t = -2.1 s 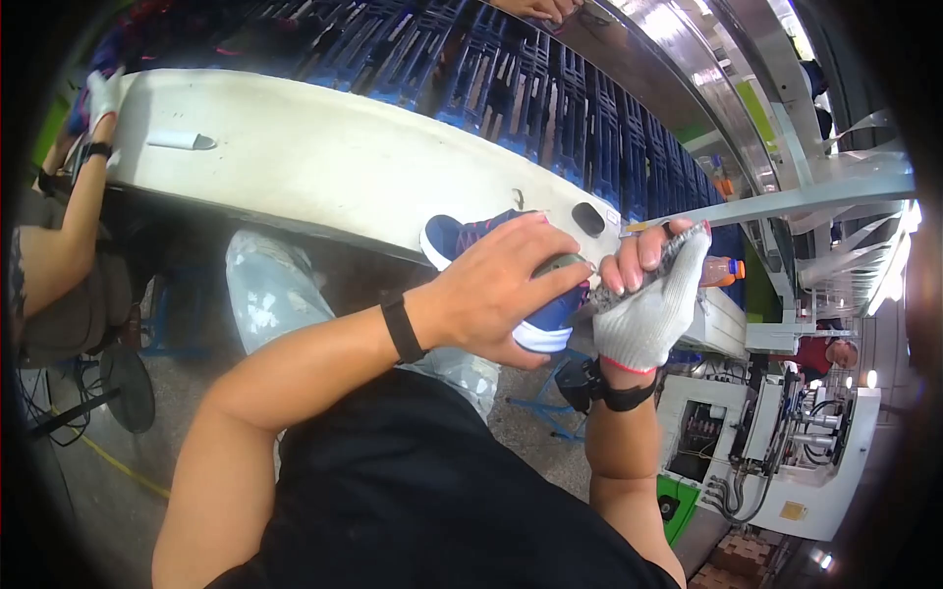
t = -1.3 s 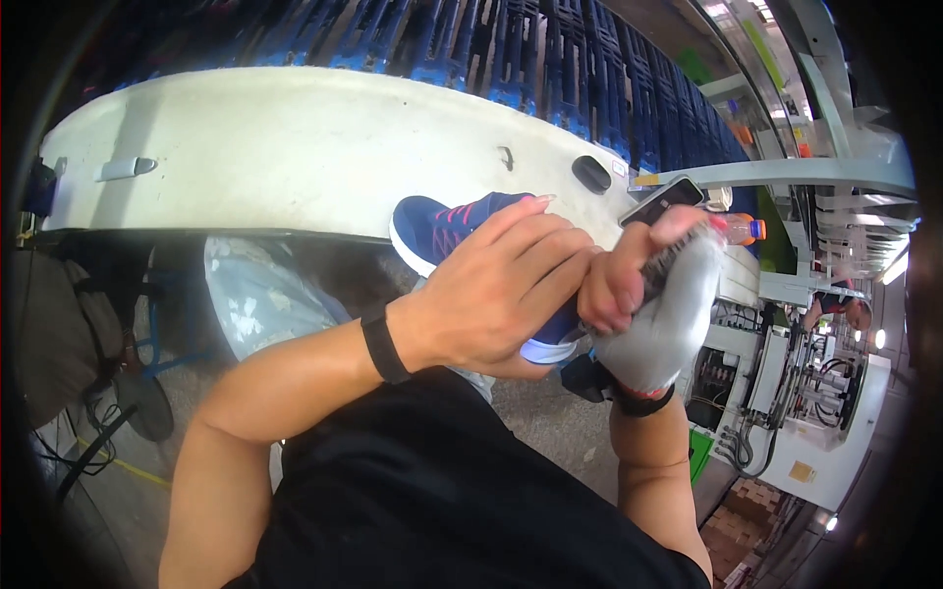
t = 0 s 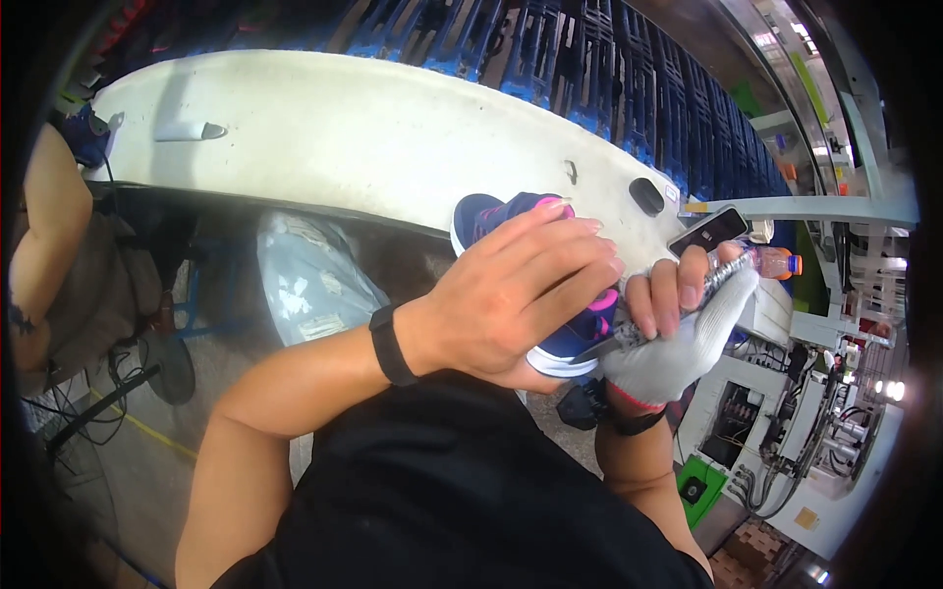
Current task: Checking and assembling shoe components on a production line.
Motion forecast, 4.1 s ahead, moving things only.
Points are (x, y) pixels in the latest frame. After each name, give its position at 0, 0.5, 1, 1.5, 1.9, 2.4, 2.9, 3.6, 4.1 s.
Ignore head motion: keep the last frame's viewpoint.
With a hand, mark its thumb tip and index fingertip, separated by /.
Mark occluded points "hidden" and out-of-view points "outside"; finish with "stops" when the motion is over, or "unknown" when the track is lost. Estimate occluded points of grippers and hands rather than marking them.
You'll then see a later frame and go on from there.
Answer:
navy sneaker with pink trim: (533, 280) (406, 249) (388, 249) (384, 251) (447, 229) (577, 243) (567, 267) (547, 267) (559, 267)
tape-wrapped hook tool: (666, 305) (611, 210) stops
left hand: (575, 362)/(619, 267) (387, 325)/(390, 224) (378, 320)/(358, 238) (381, 321)/(379, 232) (470, 304)/(482, 149) (405, 159)/(403, 148) (466, 249)/(462, 161) (592, 348)/(631, 308) (591, 350)/(649, 304)
right hand: (753, 287)/(740, 247) (594, 209)/(609, 196) (448, 293)/(459, 241) (438, 293)/(445, 250) (466, 297)/(472, 160) (591, 328)/(663, 241) (554, 358)/(652, 262) (549, 352)/(595, 265) (596, 341)/(622, 263)

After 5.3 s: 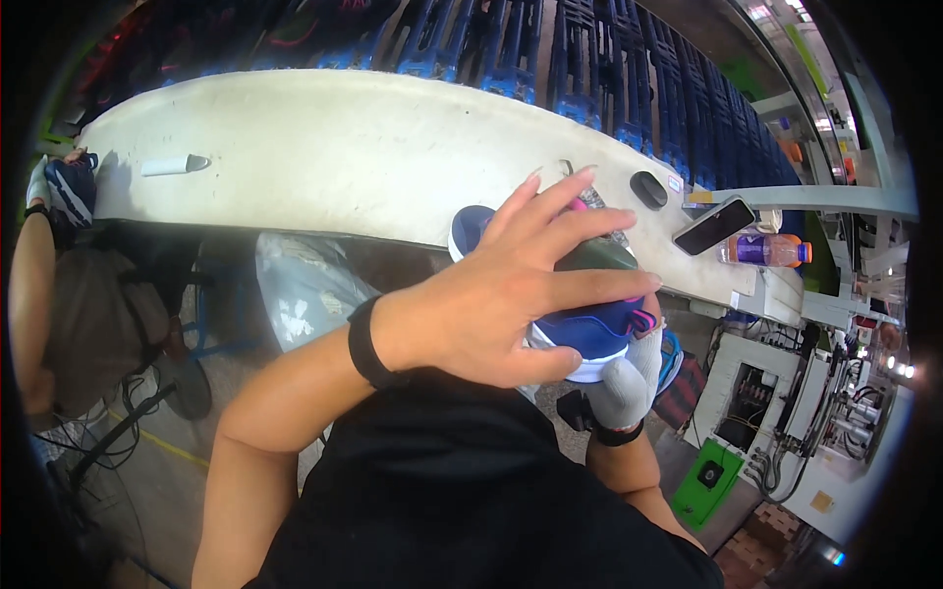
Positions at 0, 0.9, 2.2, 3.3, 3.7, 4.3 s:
navy sneaker with pink trim: (557, 287) (564, 284) (583, 287) (617, 265) (617, 259) hidden
navy shoe upper on a last: hidden hidden hidden (360, 10) (375, 38) (296, 142)
left hand: (558, 360)/(643, 287) (560, 350)/(626, 236) (581, 343)/(614, 246) (332, 37)/(321, 4) (363, 45)/(364, 18) (394, 146)/(402, 94)
right hand: (617, 362)/(620, 257) (579, 338)/(630, 262) (524, 370)/(628, 259) (573, 349)/(636, 266) (614, 311)/(657, 269) unknown

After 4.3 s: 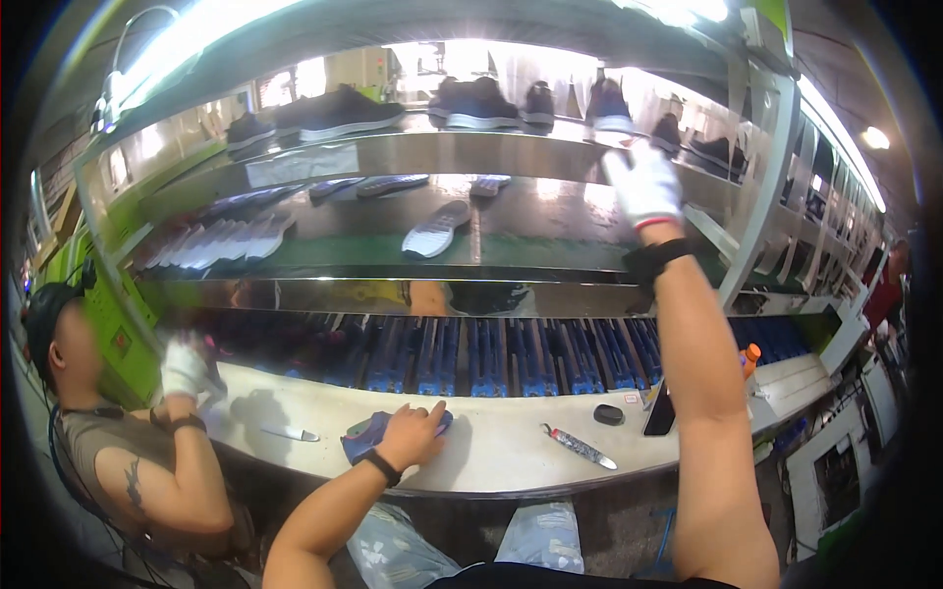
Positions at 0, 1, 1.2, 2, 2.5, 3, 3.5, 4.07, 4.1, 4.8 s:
navy shoe upper on a last: (380, 434) (478, 466) (485, 460) (494, 459) (472, 460) (457, 467) (511, 460) (513, 470) (513, 469) (462, 435)
white shoe sole: (436, 230) (558, 393) (555, 467) (500, 487) (469, 486) (456, 489) (525, 480) (518, 497) (518, 495) (481, 419)
left hand: (441, 438)/(441, 406) (473, 491)/(487, 466) (486, 491)/(480, 467) (496, 505)/(471, 501) (476, 512)/(466, 447) (440, 509)/(431, 469) (512, 508)/(502, 486) (492, 513)/(483, 498) (482, 511)/(476, 494) (474, 464)/(460, 416)
right hand: (611, 155)/(621, 151) (576, 413)/(608, 397) (595, 464)/(582, 438) (510, 507)/(533, 499) (471, 515)/(492, 502) (480, 503)/(500, 490) (524, 520)/(540, 456) (543, 507)/(555, 477) (547, 499)/(560, 475) (472, 443)/(472, 394)

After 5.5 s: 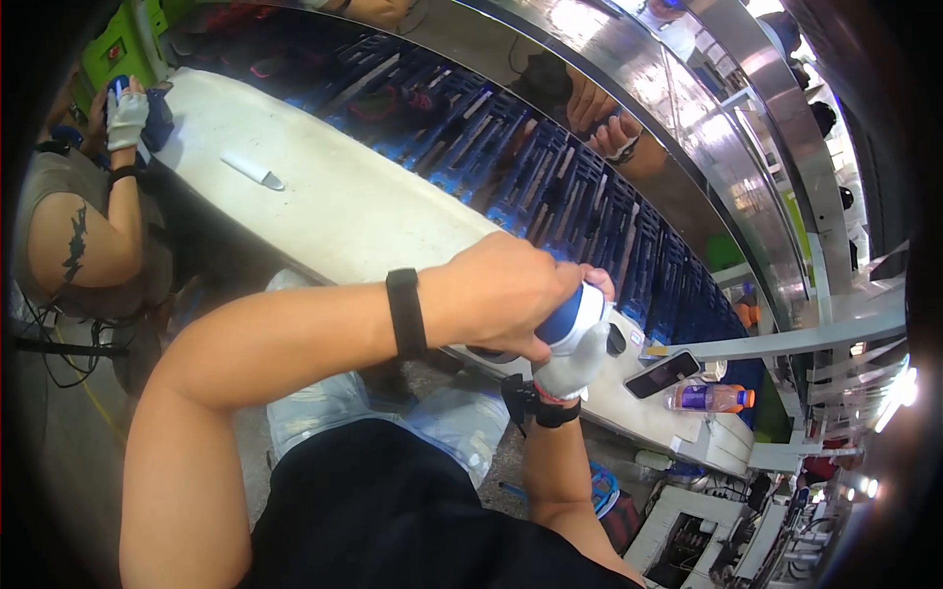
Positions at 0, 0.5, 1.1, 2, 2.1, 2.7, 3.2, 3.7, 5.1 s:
navy shoe upper on a last: (554, 317) (521, 357) (474, 333) (598, 368) (627, 365) (816, 78) (816, 78) (816, 78) hidden
white shoe sole: (584, 317) (538, 380) (462, 382) (577, 398) (608, 397) (810, 87) (810, 87) (810, 87) hidden
navy shoe upper on a last: hidden hidden hidden (450, 175) (427, 241) (396, 264) (480, 323) (462, 338) (495, 337)
white shoe sole: hidden hidden hidden outside outside outside outside outside (500, 390)
left hand: (538, 343)/(546, 284) (478, 372)/(543, 323) (444, 405)/(474, 290) (414, 184)/(440, 147) (390, 234)/(424, 204) (395, 330)/(431, 320) (469, 341)/(484, 304) (454, 355)/(470, 312) (472, 405)/(451, 372)
right hand: (600, 327)/(588, 271) (514, 384)/(556, 316) (465, 396)/(514, 338) (525, 394)/(598, 360) (559, 403)/(637, 352) (654, 68)/(667, 75) (427, 33)/(459, 11) (404, 33)/outside (490, 410)/(509, 388)

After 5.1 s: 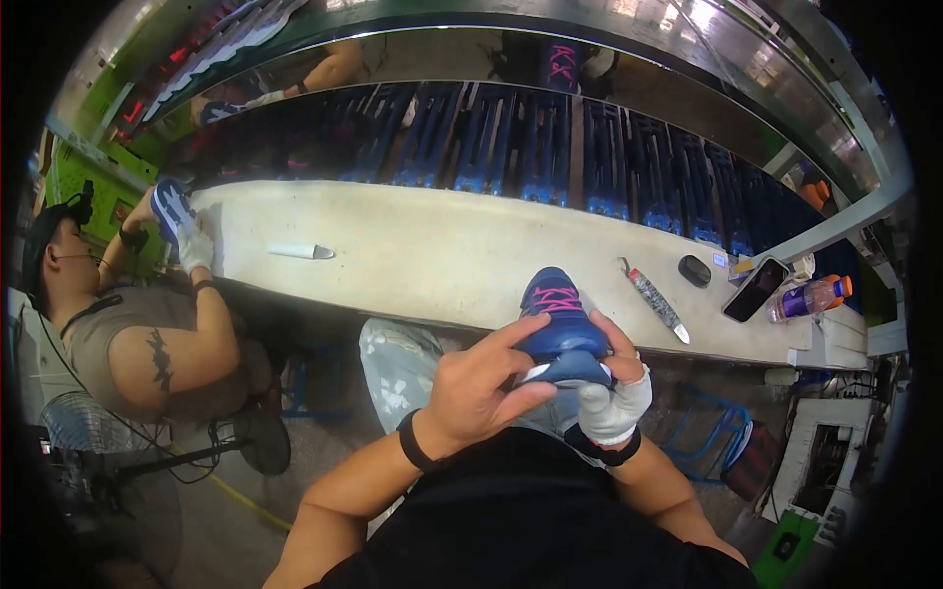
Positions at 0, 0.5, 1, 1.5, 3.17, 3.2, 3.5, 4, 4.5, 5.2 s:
navy shoe upper on a last: (558, 318) (544, 320) (500, 322) (471, 327) (557, 333) (551, 328) (511, 296) (499, 260) (614, 306) (516, 345)
white shoe sole: (567, 373) (544, 369) (493, 370) (466, 361) (567, 372) (561, 368) (554, 287) (561, 249) (638, 294) (525, 389)
left hand: (553, 392)/(525, 367) (528, 385)/(494, 373) (490, 402)/(477, 310) (458, 371)/(420, 302) (494, 361)/(503, 320) (492, 363)/(496, 324) (517, 332)/(507, 256) (500, 292)/(480, 224) (579, 325)/(593, 269) (513, 420)/(513, 347)
right hand: (575, 390)/(591, 362) (533, 382)/(568, 368) (521, 388)/(536, 363) (481, 362)/(500, 345) (672, 296)/(645, 291) (664, 282)/(634, 277) (523, 340)/(529, 222) (603, 217)/(577, 187) (658, 265)/(619, 208) (536, 380)/(553, 328)

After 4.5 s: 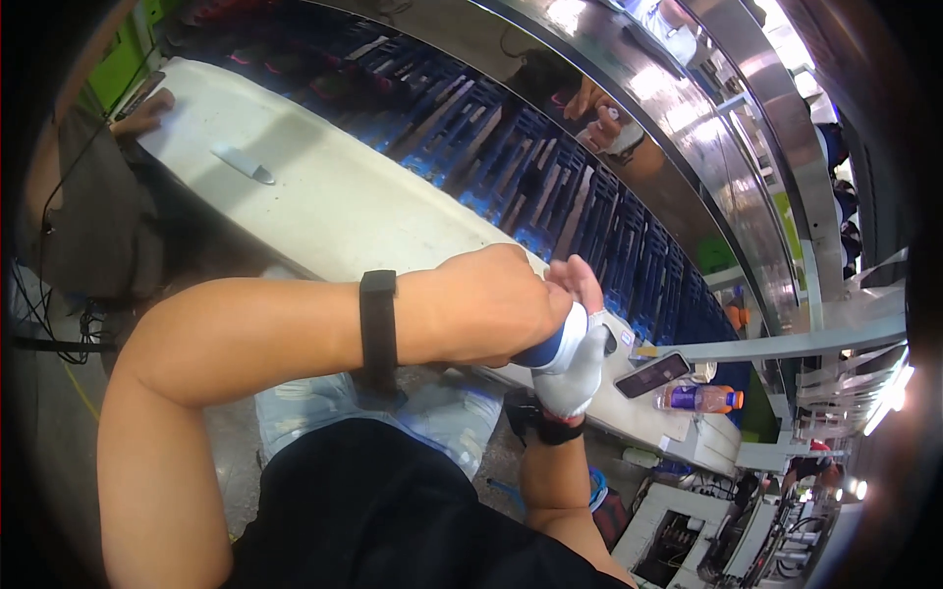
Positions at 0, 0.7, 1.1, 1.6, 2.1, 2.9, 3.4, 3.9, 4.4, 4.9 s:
navy shoe upper on a last: (541, 342) (443, 346) (423, 334) (414, 339) (471, 342) (877, 267) (827, 116) stops
white shoe sole: (569, 339) (427, 391) (402, 371) (394, 372) (447, 382) (852, 256) (817, 124) stops
navy shoe upper on a last: hidden hidden hidden hidden hidden hidden hidden (371, 111) (392, 281) (387, 255)
left hand: (498, 347)/(533, 301) (408, 419)/(438, 347) (390, 388)/(406, 320) (360, 389)/(392, 334) (412, 397)/(450, 300) (415, 289)/(408, 287) (410, 218)/(409, 197) (383, 122)/(385, 83) (363, 264)/(408, 236) (403, 326)/(435, 312)
right hand: (601, 320)/(575, 257) (434, 386)/(467, 341) (433, 370)/(455, 346) (420, 380)/(439, 309) (442, 429)/(508, 342) (853, 274)/(885, 332) (688, 165)/(703, 173) (709, 159)/(706, 183) (659, 131)/(675, 135) outside

